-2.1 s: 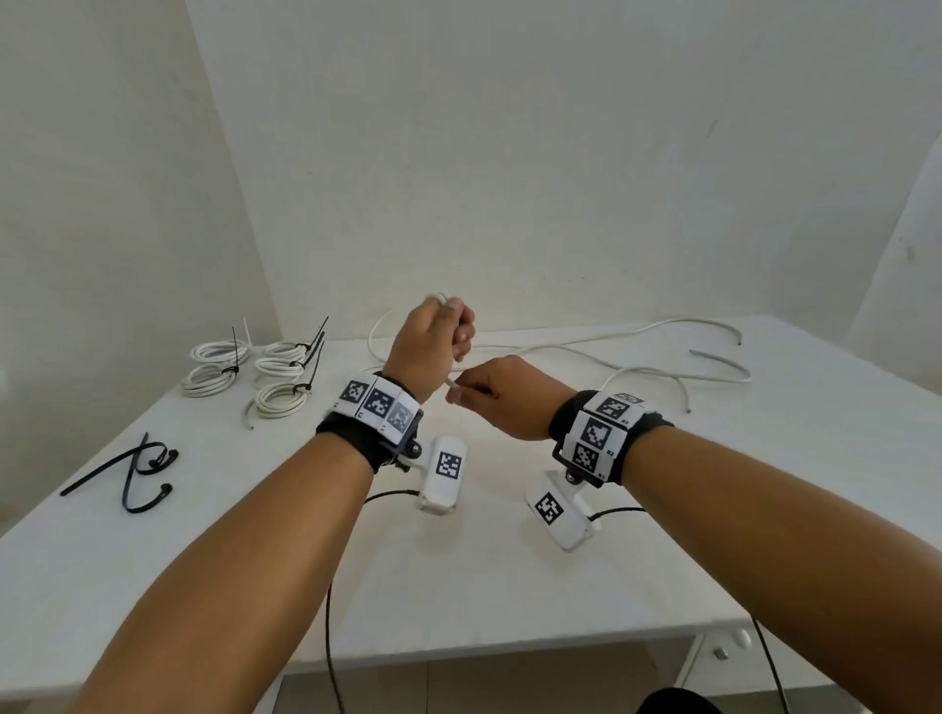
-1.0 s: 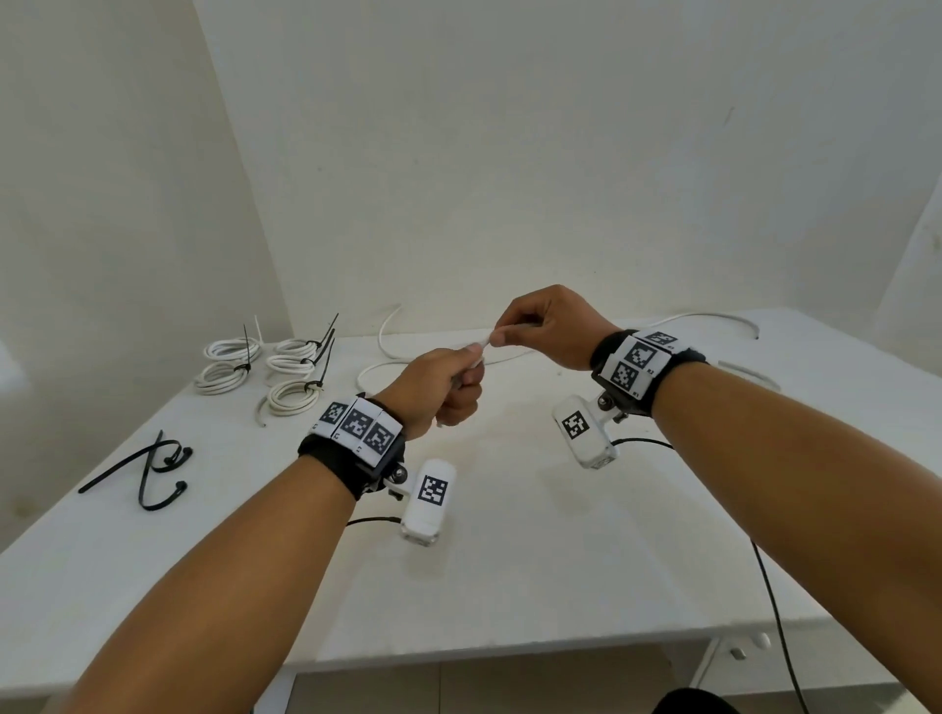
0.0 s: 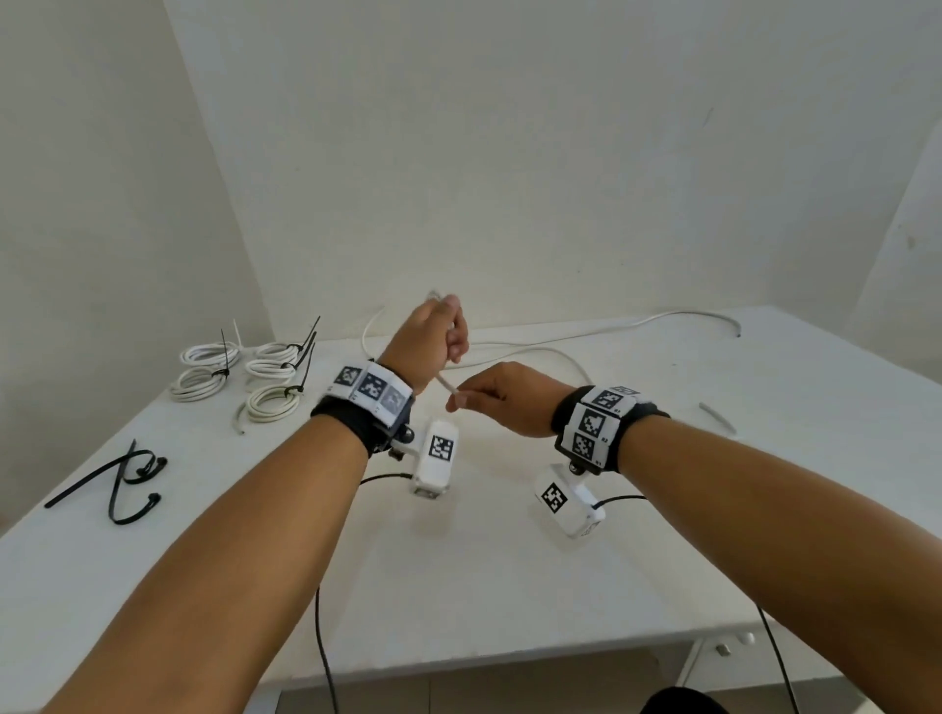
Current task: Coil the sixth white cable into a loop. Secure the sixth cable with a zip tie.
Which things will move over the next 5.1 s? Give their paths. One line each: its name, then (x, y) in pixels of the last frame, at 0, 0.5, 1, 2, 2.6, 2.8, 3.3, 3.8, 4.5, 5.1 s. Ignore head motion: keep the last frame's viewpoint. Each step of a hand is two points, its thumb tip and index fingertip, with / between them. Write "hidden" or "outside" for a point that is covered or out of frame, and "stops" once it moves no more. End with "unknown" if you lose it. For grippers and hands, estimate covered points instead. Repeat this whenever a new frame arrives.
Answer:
white cable (sixth): (446, 383) (476, 377) (474, 353) (444, 376) (458, 338) (471, 338) (428, 350) (282, 411) outside (140, 436)
black zip tie: (113, 504) (113, 504) (113, 504) (113, 504) (113, 504) (113, 504) (113, 504) (113, 504) (113, 518) (241, 444)
left hand: (449, 301)/(454, 325) (478, 361)/(467, 389) (469, 335)/(458, 383) (457, 330)/(451, 367) (485, 331)/(451, 357) (470, 319)/(433, 341) (431, 284)/(424, 312) (277, 359)/(267, 371) outside (122, 390)/(104, 406)
right hand: (456, 390)/(452, 408) (477, 379)/(480, 387) (495, 325)/(504, 332) (463, 414)/(466, 432) (478, 326)/(475, 326) (478, 310)/(458, 299) (450, 311)/(437, 316) (292, 369)/(288, 383) (78, 521)/(113, 490) (270, 445)/(278, 447)

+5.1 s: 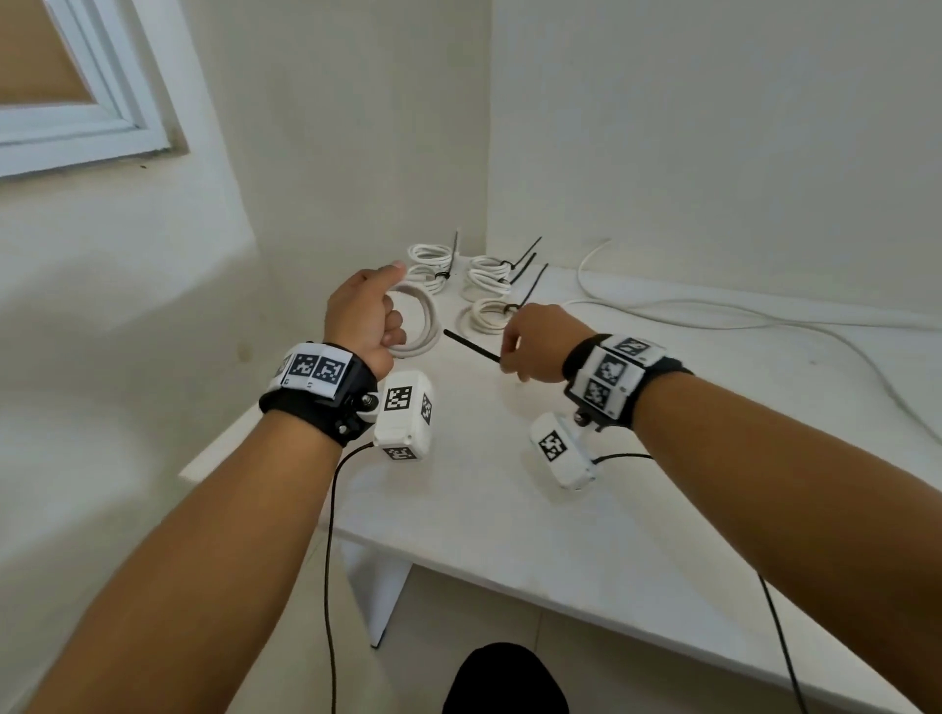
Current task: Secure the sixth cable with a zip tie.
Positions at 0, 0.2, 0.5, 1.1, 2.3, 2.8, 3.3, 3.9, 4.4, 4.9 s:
white cable (sixth): (411, 319) (518, 315) (706, 342) (752, 395) (708, 382) (721, 395) (731, 399) (732, 394) (735, 399) (722, 388)
black zip tie: (483, 350) (605, 373) (746, 343) (774, 351) (702, 352) (731, 342) (754, 357) (764, 346) (766, 352) (746, 355)
left hand: (405, 272)/(391, 284) (521, 268)/(511, 276) (714, 293)/(698, 306) (770, 342)/(756, 355) (693, 339)/(694, 356) (706, 351)/(711, 363) (738, 343)/(729, 362) (756, 332)/(764, 349) (756, 340)/(769, 353) (730, 337)/(746, 351)
right hand: (509, 359)/(514, 363) (606, 354)/(615, 376) (749, 335)/(764, 329) (772, 356)/(777, 355) (731, 403)/(736, 363) (745, 350)/(738, 353) (766, 335)/(762, 344) (779, 311)/(778, 320) (786, 312)/(781, 323) (765, 336)/(763, 327)

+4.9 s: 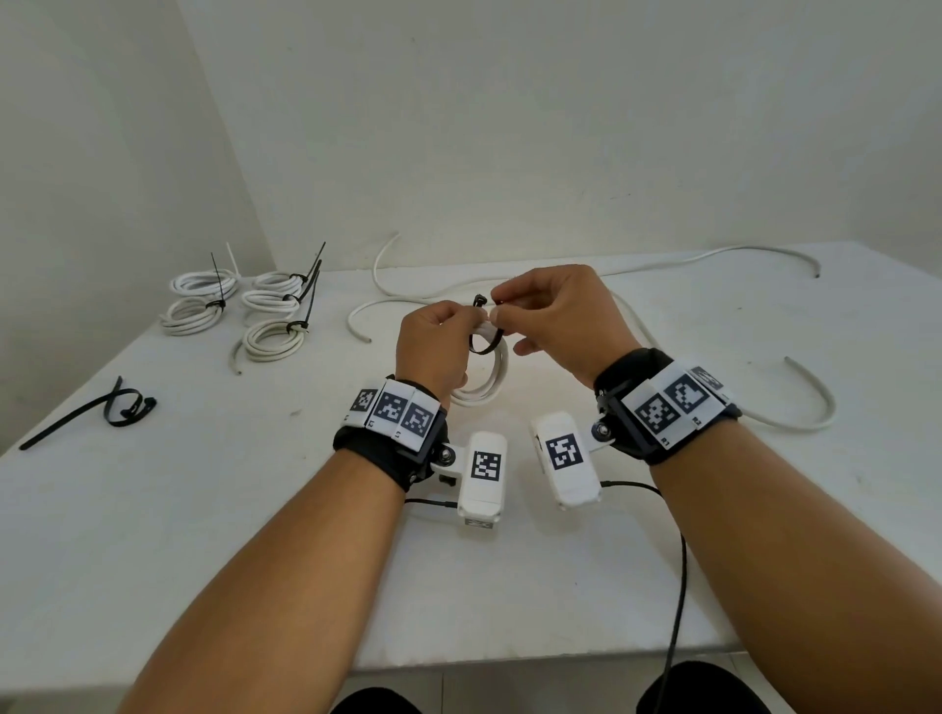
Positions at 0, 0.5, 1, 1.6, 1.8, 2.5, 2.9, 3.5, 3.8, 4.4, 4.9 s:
white cable (sixth): (480, 367) (485, 374) (481, 375) (482, 377) (498, 376) (519, 373) (525, 382) (439, 328) (271, 333) (172, 312) hidden
black zip tie: (486, 330) (500, 332) (496, 335) (509, 342) (526, 344) (536, 320) (548, 316) (439, 266) (284, 277) (189, 300) hidden
left hand: (478, 313)/(488, 326) (487, 321)/(495, 331) (483, 320)/(493, 326) (498, 325)/(502, 337) (514, 323)/(523, 334) (520, 312)/(532, 334) (546, 355)/(525, 335) (451, 286)/(446, 285) (274, 298)/(303, 292) (190, 334)/(166, 318) (178, 347)/(176, 342)
right hand: (495, 308)/(496, 299) (509, 309)/(497, 307) (506, 311)/(494, 309) (511, 319)/(507, 316) (516, 309)/(519, 308) (534, 274)/(527, 300) (535, 283)/(531, 306) (466, 309)/(476, 332) (432, 367)/(485, 370) (431, 384)/(495, 341) (437, 383)/(496, 336)

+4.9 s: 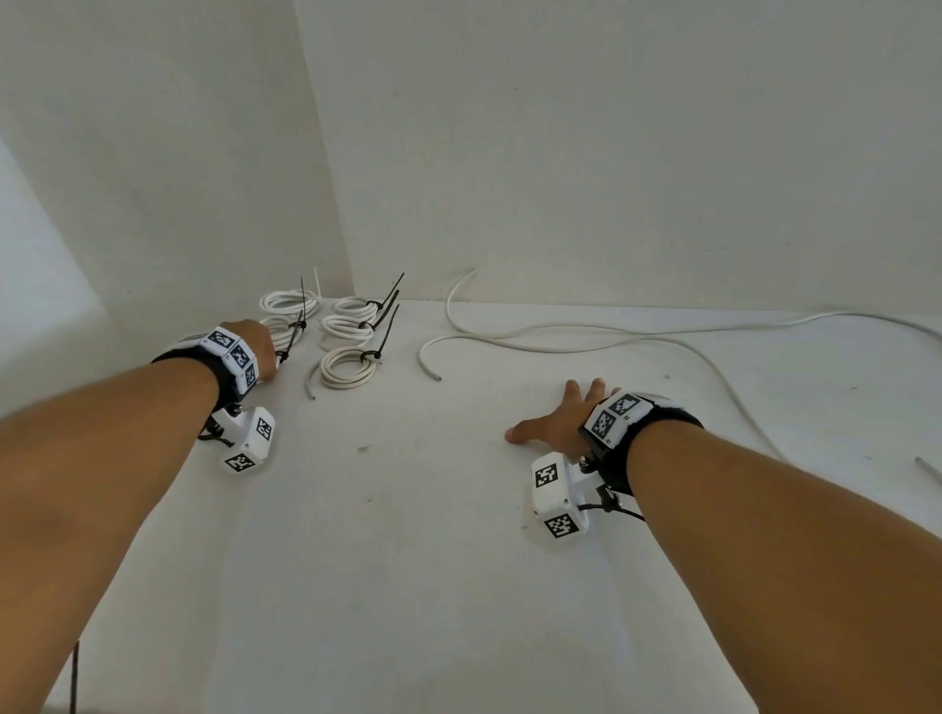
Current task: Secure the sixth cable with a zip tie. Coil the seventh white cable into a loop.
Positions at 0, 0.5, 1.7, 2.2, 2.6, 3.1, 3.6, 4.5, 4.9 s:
white cable (seventh): (665, 339) (665, 339) (689, 342) (695, 360) (686, 369) (694, 382) (562, 366) (539, 370) (509, 411)
left hand: (262, 366)/(260, 360) (360, 312)/(360, 323) (534, 327)/(542, 350) (564, 313)/(582, 348) (518, 301)/(556, 329) (553, 354)/(555, 390) (576, 359)/(558, 415) (502, 297)/(519, 344) (513, 322)/(509, 366)
right hand: (506, 434)/(568, 387) (503, 434)/(569, 385) (594, 360)/(601, 333) (602, 340)/(588, 352) (556, 392)/(541, 412) (553, 429)/(557, 447) (589, 382)/(595, 375) (544, 386)/(546, 425) (531, 435)/(525, 444)

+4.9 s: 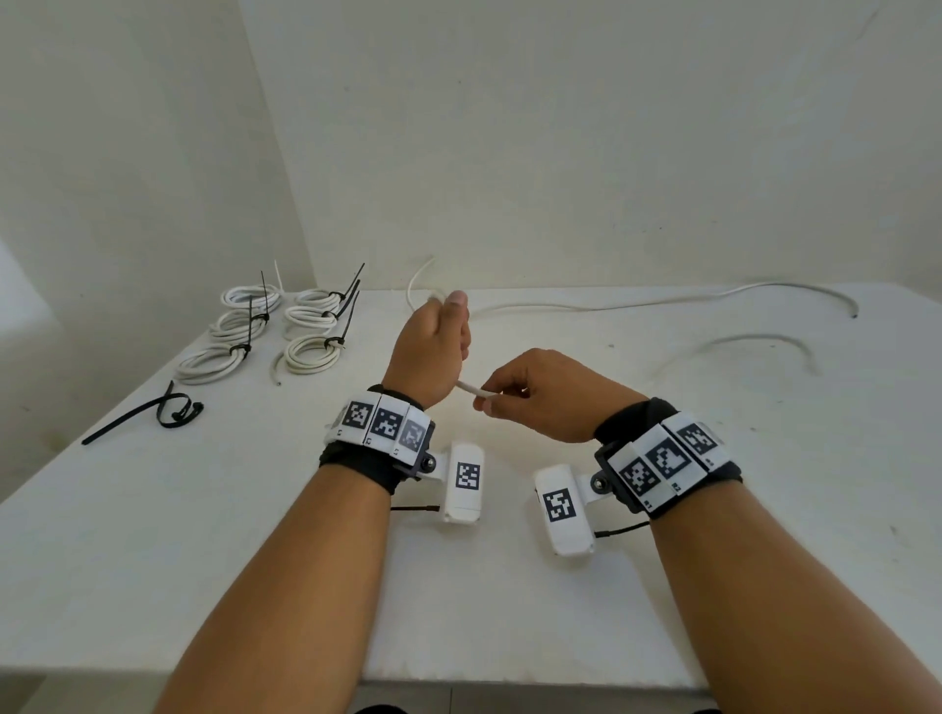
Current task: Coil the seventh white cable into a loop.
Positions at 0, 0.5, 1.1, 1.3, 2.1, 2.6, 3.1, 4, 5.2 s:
white cable (seventh): (471, 389) (506, 351) (500, 317) (475, 314) (494, 369) (511, 337) (455, 311) (449, 350) (490, 347)
left hand: (460, 294)/(458, 334) (510, 318)/(508, 379) (497, 295)/(496, 344) (470, 275)/(481, 307) (492, 345)/(485, 386) (508, 321)/(484, 367) (419, 257)/(445, 298) (469, 327)/(457, 357) (477, 273)/(470, 345)
right hand: (481, 395)/(478, 406) (511, 350)/(528, 343) (530, 307)/(531, 340) (505, 332)/(514, 377) (499, 363)/(507, 363) (535, 317)/(527, 314) (511, 332)/(483, 320) (481, 382)/(480, 399) (506, 314)/(488, 300)

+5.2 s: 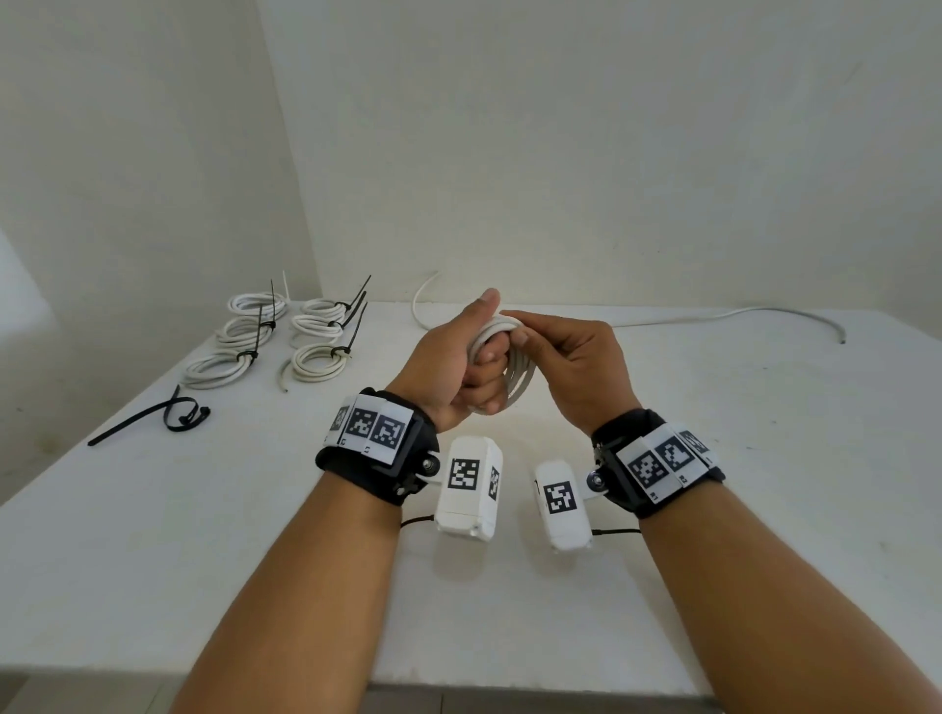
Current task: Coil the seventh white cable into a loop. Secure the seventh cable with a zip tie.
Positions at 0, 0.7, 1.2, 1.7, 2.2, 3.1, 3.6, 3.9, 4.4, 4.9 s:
white cable (seventh): (502, 361) (270, 376) (27, 435) (30, 436) (269, 413) (542, 431) (526, 401) (536, 411) (509, 398) (506, 403)
black zip tie: (150, 409) (150, 409) (150, 409) (148, 404) (333, 368) (561, 397) (521, 387) (532, 405) (495, 379) (489, 364)
left hand: (492, 290)/(485, 359) (252, 315)/(240, 334) outside outside (273, 359)/(247, 374) (556, 381)/(561, 401) (521, 355)/(527, 369) (527, 363)/(528, 381) (492, 368)/(492, 382) (489, 370)/(495, 379)
right hand: (518, 330)/(500, 316) (262, 327)/(276, 352) (176, 380)/(197, 367) (183, 393)/(180, 402) (350, 369)/(333, 373) (567, 390)/(566, 399) (542, 341)/(533, 355) (534, 343)/(524, 363) (507, 426)/(499, 388) (493, 390)/(496, 390)

